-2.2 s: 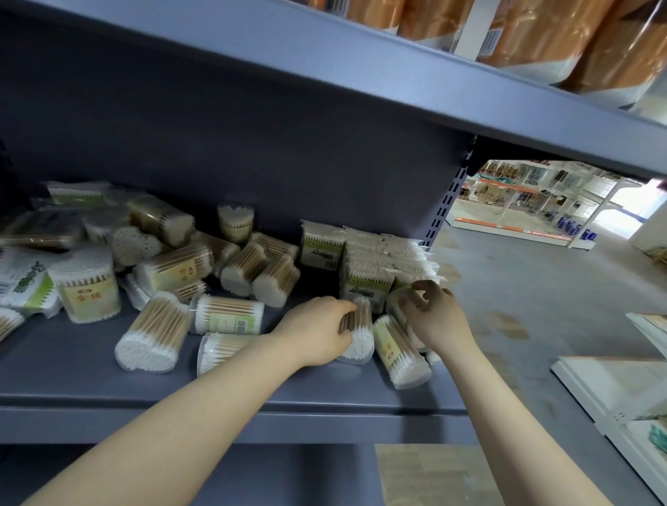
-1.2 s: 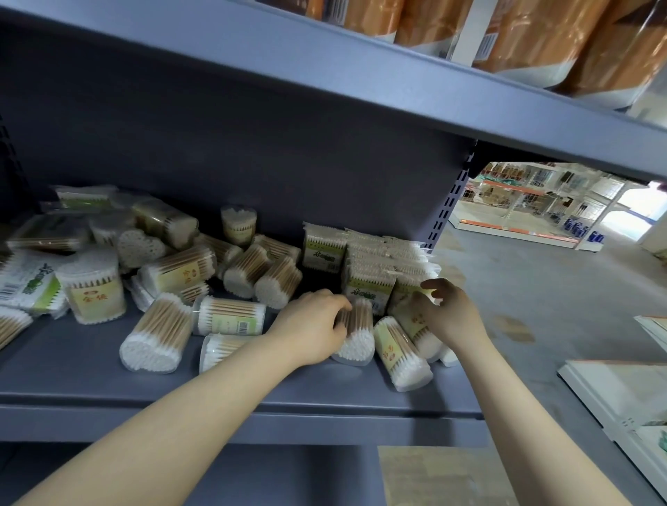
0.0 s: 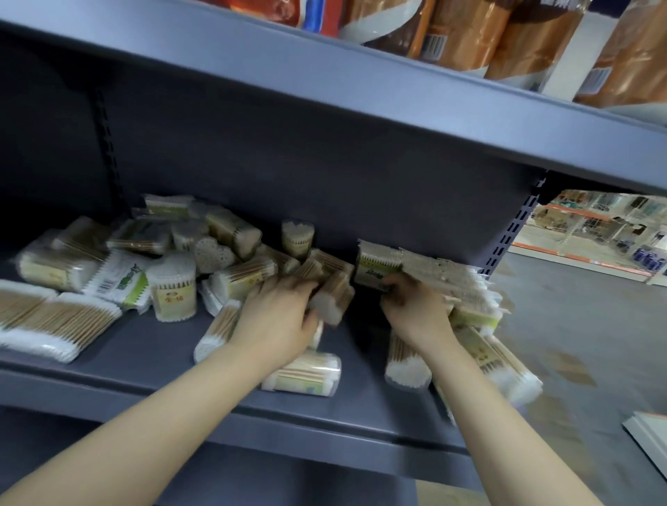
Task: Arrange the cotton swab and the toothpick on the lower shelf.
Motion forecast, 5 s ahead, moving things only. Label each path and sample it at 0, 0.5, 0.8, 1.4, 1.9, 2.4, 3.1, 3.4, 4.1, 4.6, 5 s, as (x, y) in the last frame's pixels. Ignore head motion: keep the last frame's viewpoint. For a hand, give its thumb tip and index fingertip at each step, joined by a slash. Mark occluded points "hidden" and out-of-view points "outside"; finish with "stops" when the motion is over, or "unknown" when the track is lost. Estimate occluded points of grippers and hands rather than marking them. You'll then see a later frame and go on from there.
flat green-label cotton swab packet: (214, 299) (214, 299) (214, 299) (214, 299) (214, 299) (214, 299) (214, 299) (214, 299) (214, 299) (226, 294) (223, 294)
heart-shaped swab tub with yellow label: (243, 278) (243, 278) (243, 278) (243, 278) (234, 278) (264, 252) (295, 238) (294, 240) (287, 245) stops
clear heart-shaped cotton swab tub: (218, 334) (218, 334) (218, 334) (218, 334) (218, 334) (218, 334) (218, 334) (218, 334) (210, 353) (189, 369) (183, 373)
left hand: (319, 305)/(318, 281) (249, 299)/(256, 287) (237, 301)/(242, 298) (175, 284)/(184, 270) (173, 279)/(177, 277) (175, 271)/(180, 273) (184, 271)/(190, 273) (201, 281)/(203, 286) (206, 324)/(227, 298) (190, 341)/(200, 321) (185, 338)/(201, 324)
right hand: (387, 294)/(379, 276) (333, 284)/(326, 289) (322, 273)/(313, 269) (242, 262)/(237, 262) (214, 280)/(239, 264) (261, 250)/(268, 240) (280, 232)/(298, 230) (280, 233)/(295, 222) (277, 254)/(267, 240) (235, 284)/(241, 282) (211, 305)/(237, 287)

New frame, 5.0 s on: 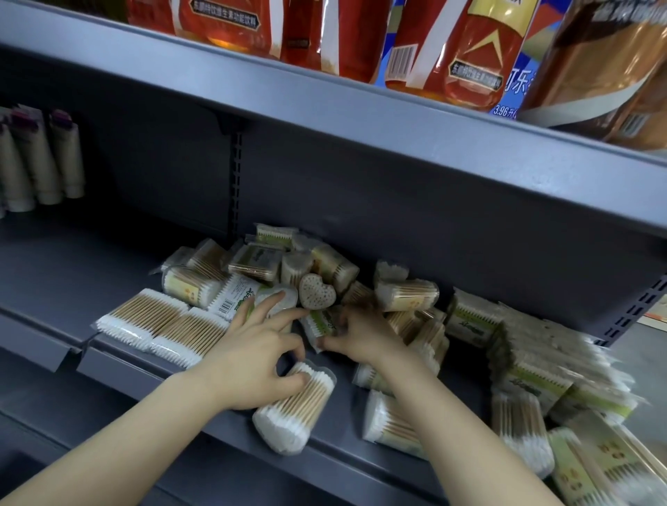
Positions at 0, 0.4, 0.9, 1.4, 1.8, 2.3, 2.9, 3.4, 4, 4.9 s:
flat green-label cotton swab packet: (321, 328) (322, 331) (335, 329) (329, 330) (352, 310) (395, 319) (420, 329) (446, 338) (461, 335) (503, 327)
clear heart-shaped cotton swab tub: (295, 407) (295, 403) (294, 404) (296, 403) (303, 399) (307, 402) hidden hidden hidden (302, 385)
left hand: (308, 375)/(308, 357) (308, 370)/(317, 339) (309, 370)/(316, 337) (310, 369)/(317, 337) (320, 365)/(312, 329) (346, 328)/(336, 340) (382, 308)/(370, 307) (412, 290)/(415, 282) (424, 298)/(417, 284) (469, 301)/(466, 287)
right hand: (314, 339)/(334, 322) (316, 345)/(333, 328) (338, 348)/(347, 317) (330, 348)/(344, 309) (355, 328)/(368, 294) (390, 337)/(407, 307) (406, 355)/(428, 292) (448, 345)/(445, 337) (459, 357)/(455, 349) (538, 350)/(524, 318)

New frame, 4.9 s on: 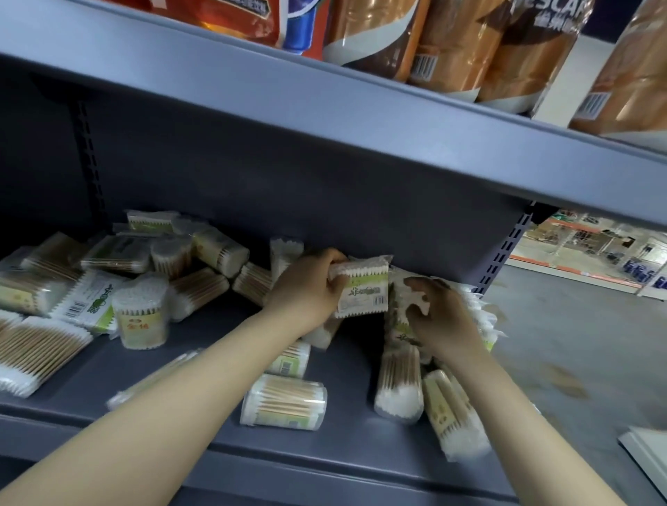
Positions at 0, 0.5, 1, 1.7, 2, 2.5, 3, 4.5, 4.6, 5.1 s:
flat green-label cotton swab packet: (361, 287) (380, 302) (384, 292) (366, 317) (366, 317) (366, 317) (366, 317) (366, 329) stops
heart-shaped swab tub with yellow label: (297, 268) (297, 268) (297, 268) (297, 268) (296, 267) (290, 267) (290, 263) (295, 263) (296, 262) (311, 267)
left hand: (345, 267)/(345, 253) (375, 284)/(376, 276) (376, 282)/(374, 267) (363, 284)/(355, 263) (349, 312)/(347, 274) (328, 322)/(333, 273) (359, 297)/(355, 268) (359, 347)/(345, 296) (356, 347)/(344, 292) (371, 347)/(355, 307)
right hand: (412, 305)/(402, 277) (426, 304)/(412, 278) (406, 295)/(399, 285) (405, 296)/(399, 277) (408, 298)/(396, 281) (406, 298)/(393, 280) stops

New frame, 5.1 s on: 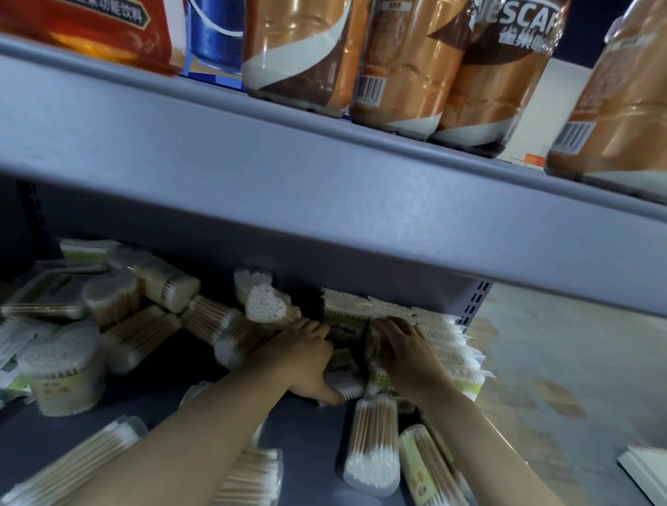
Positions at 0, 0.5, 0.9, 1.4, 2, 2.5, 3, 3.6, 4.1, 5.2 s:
flat green-label cotton swab packet: (342, 376) (340, 378) (340, 386) (342, 384) (339, 345) (326, 348) (330, 344) (321, 362) (337, 358) (349, 335)
heart-shaped swab tub with yellow label: (272, 307) (255, 329) stops
left hand: (344, 394)/(329, 344) (334, 396)/(324, 349) (332, 407)/(332, 354) (342, 406)/(340, 359) (340, 369)/(348, 299) (328, 373)/(331, 298) (316, 346)/(326, 299) (302, 328)/(321, 315) (327, 336)/(340, 314) (312, 360)/(327, 332)
right hand: (378, 339)/(368, 314) (380, 345)/(368, 315) (379, 343)/(369, 317) (380, 341)/(368, 315) (374, 348)/(369, 315) (351, 343)/(345, 339) (354, 346)/(353, 346) (351, 348)/(344, 331) (381, 340)/(363, 327) (377, 329)/(374, 308)

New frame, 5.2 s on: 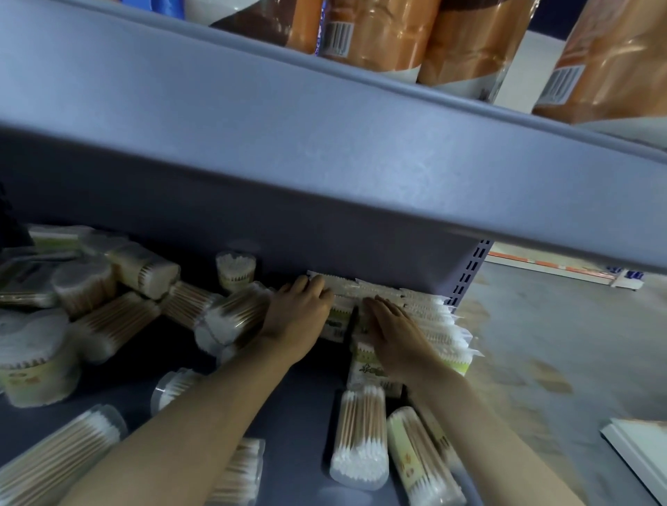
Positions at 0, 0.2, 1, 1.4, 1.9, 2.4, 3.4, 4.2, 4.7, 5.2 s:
flat green-label cotton swab packet: outside outside outside outside outside outside outside outside outside (20, 349)
heart-shaped swab tub with yellow label: (36, 358) (36, 358) (36, 358) (36, 358) (36, 358) (36, 358) (36, 358) (88, 373) (80, 371) (82, 372)
left hand: (298, 343)/(314, 315) (318, 303)/(335, 278) (382, 355)/(400, 310) (391, 360)/(409, 306) (396, 354)/(400, 290) (287, 346)/(286, 331) outside outside/(16, 299) (22, 376)/(64, 302) (39, 373)/(76, 300)
right hand: (364, 311)/(361, 289) (369, 313)/(367, 285) (427, 326)/(427, 313) (423, 328)/(422, 310) (428, 315)/(430, 297) (362, 318)/(359, 287) (103, 297)/(102, 276) (24, 379)/(35, 345) (40, 350)/(43, 319) (53, 346)/(49, 322)

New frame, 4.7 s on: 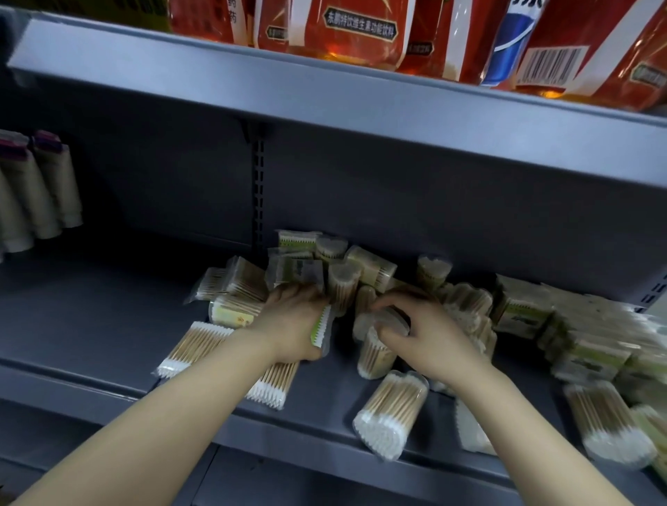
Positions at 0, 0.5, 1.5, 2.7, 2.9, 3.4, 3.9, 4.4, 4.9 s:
flat green-label cotton swab packet: (316, 327) (329, 325) (403, 319) (546, 335) (559, 337) (563, 337) (551, 359) (535, 349) (527, 331)
left hand: (326, 344)/(335, 291) (338, 343)/(345, 291) (437, 354)/(401, 284) (537, 305)/(525, 284) (542, 303)/(543, 292) (563, 318)/(560, 294) (554, 337)/(547, 320) (518, 342)/(534, 318) (511, 327)/(521, 309)
right hand: (376, 326)/(365, 304) (381, 324)/(369, 307) (439, 306)/(438, 318) (582, 375)/(581, 369) (598, 375)/(586, 364) (597, 370)/(585, 350) (630, 350)/(607, 326) (580, 355)/(578, 296) (580, 350)/(573, 298)

